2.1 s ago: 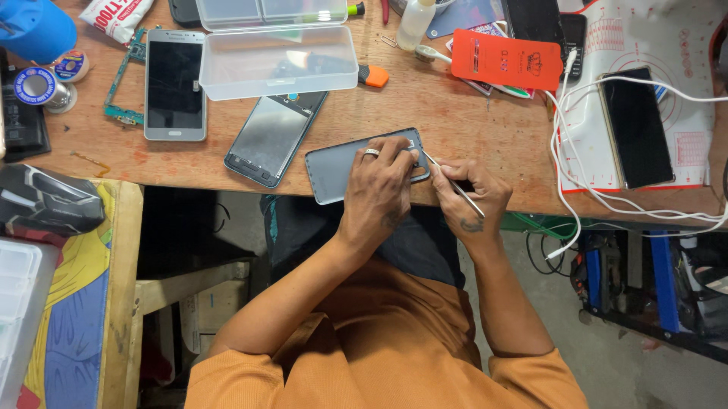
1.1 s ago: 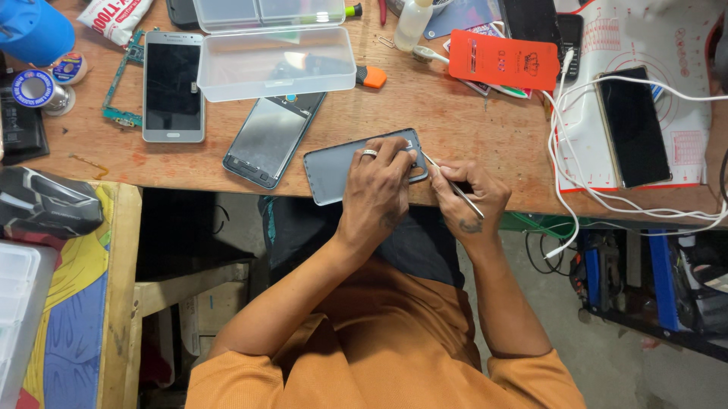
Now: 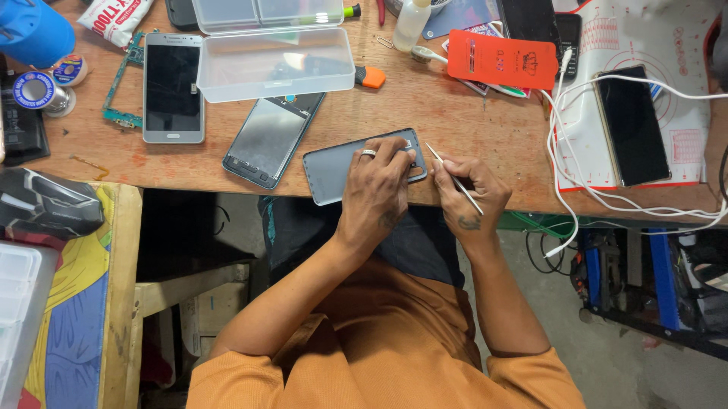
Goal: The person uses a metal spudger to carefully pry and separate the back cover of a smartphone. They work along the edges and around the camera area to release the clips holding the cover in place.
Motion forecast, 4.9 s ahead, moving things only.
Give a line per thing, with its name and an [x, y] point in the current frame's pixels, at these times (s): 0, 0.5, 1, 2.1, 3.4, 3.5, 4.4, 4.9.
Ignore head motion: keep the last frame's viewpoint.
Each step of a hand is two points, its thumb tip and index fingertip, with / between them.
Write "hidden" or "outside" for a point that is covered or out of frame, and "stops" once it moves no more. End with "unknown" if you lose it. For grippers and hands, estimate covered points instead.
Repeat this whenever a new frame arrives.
thin metal spudger: [455, 180] [493, 191] [479, 181] [446, 182] [448, 175] stops
left hand: [408, 169]/[413, 153] [433, 181]/[437, 178] [461, 281]/[426, 279] [419, 175]/[419, 164] [413, 174]/[419, 161] stops
right hand: [438, 163]/[445, 167] [470, 184]/[481, 184] [456, 170]/[468, 166] [428, 165]/[439, 169] stops

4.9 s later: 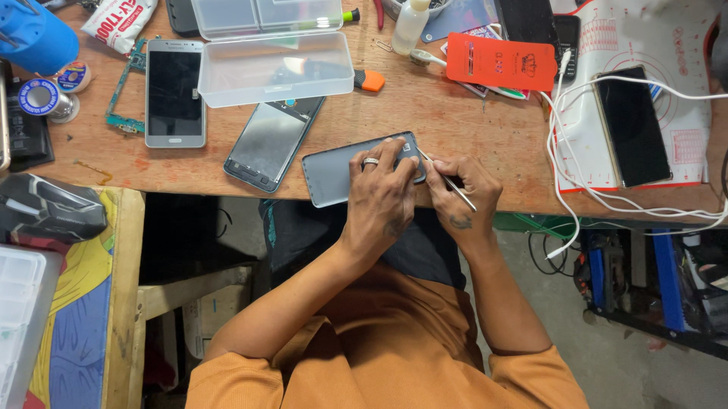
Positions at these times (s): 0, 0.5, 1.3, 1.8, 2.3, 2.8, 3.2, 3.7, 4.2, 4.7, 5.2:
thin metal spudger: [448, 181] [446, 174] [447, 178] [443, 174] [457, 168] [490, 187] [501, 202] [523, 186] [477, 187] [460, 203] [456, 198]
left hand: [410, 177]/[414, 166] [408, 178]/[414, 168] [410, 179]/[412, 166] [409, 180]/[413, 165] [411, 179]/[412, 166] [434, 176]/[426, 147] [446, 214]/[430, 220] [422, 247]/[442, 235] [410, 196]/[419, 181] [418, 183]/[414, 165] [419, 181]/[414, 166]
right hand: [426, 162]/[439, 167] [425, 157]/[437, 161] [427, 161]/[438, 165] [424, 158]/[436, 163] [437, 154]/[447, 159] [467, 177]/[481, 179] [476, 203]/[488, 203] [503, 184]/[518, 183] [453, 175]/[464, 178] [439, 184]/[451, 190] [438, 179]/[451, 186]

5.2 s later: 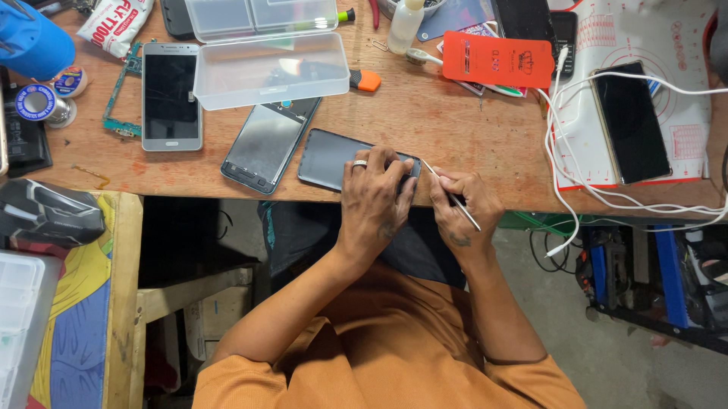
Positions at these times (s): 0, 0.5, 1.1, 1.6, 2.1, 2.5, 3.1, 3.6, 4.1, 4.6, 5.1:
gray phone back cover: [358, 166] [358, 166] [358, 168] [358, 166] [358, 167] [359, 167] [367, 153] [387, 141] [381, 141] stops
thin metal spudger: [450, 195] [452, 198] [451, 200] [444, 199] [442, 196] [455, 190] [465, 209] [453, 223] [442, 224] stops
left hand: [413, 179]/[409, 164] [413, 181]/[409, 167] [413, 179]/[408, 168] [411, 180]/[406, 168] [412, 179]/[407, 166] [411, 183]/[407, 171] [410, 200]/[406, 201] [412, 195]/[413, 186] stops
right hand: [432, 177]/[446, 183] [431, 179]/[445, 186] [430, 180]/[446, 191] [427, 179]/[439, 190] [423, 178]/[435, 187] [431, 176]/[444, 183] [439, 194]/[449, 188] [436, 207]/[453, 214] [432, 211]/[440, 218] [424, 212]/[434, 219] [423, 210]/[435, 219]

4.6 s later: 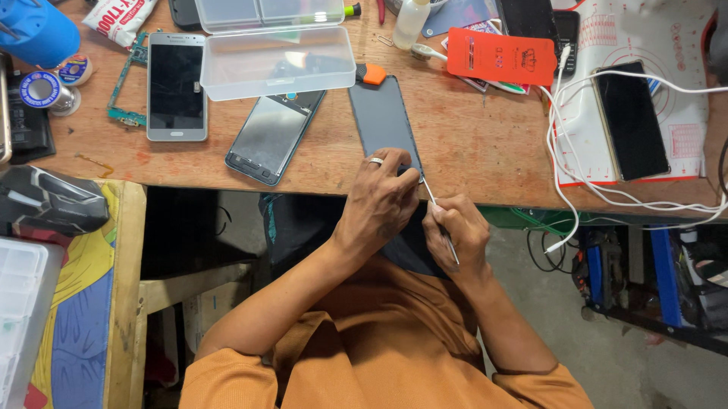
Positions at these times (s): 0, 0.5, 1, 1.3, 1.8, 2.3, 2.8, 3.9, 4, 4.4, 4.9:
thin metal spudger: [441, 222] [443, 219] [452, 217] [450, 220] [438, 221] [441, 218] [449, 210] [442, 215] [441, 216] [441, 209] [451, 204]
right hand: [428, 206]/[438, 213] [427, 204]/[439, 214] [436, 199]/[451, 211] [435, 204]/[446, 210] [427, 209]/[435, 216] [426, 204]/[436, 209] [434, 197]/[447, 206] [431, 203]/[441, 213] [429, 204]/[438, 210] [428, 199]/[436, 202] [436, 191]/[450, 200]

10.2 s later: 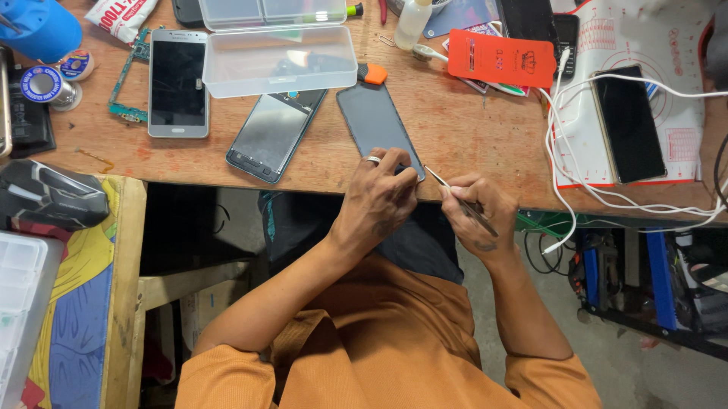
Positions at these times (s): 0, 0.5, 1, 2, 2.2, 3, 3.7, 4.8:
thin metal spudger: [461, 201] [448, 202] [444, 198] [454, 196] [451, 199] [445, 199] [453, 193] [439, 190]
right hand: [442, 188]/[460, 196] [434, 190]/[447, 196] [431, 187]/[443, 191] [436, 190]/[449, 189] [435, 191]/[449, 191] [429, 183]/[441, 189] [434, 180]/[450, 189] [424, 176]/[435, 186]

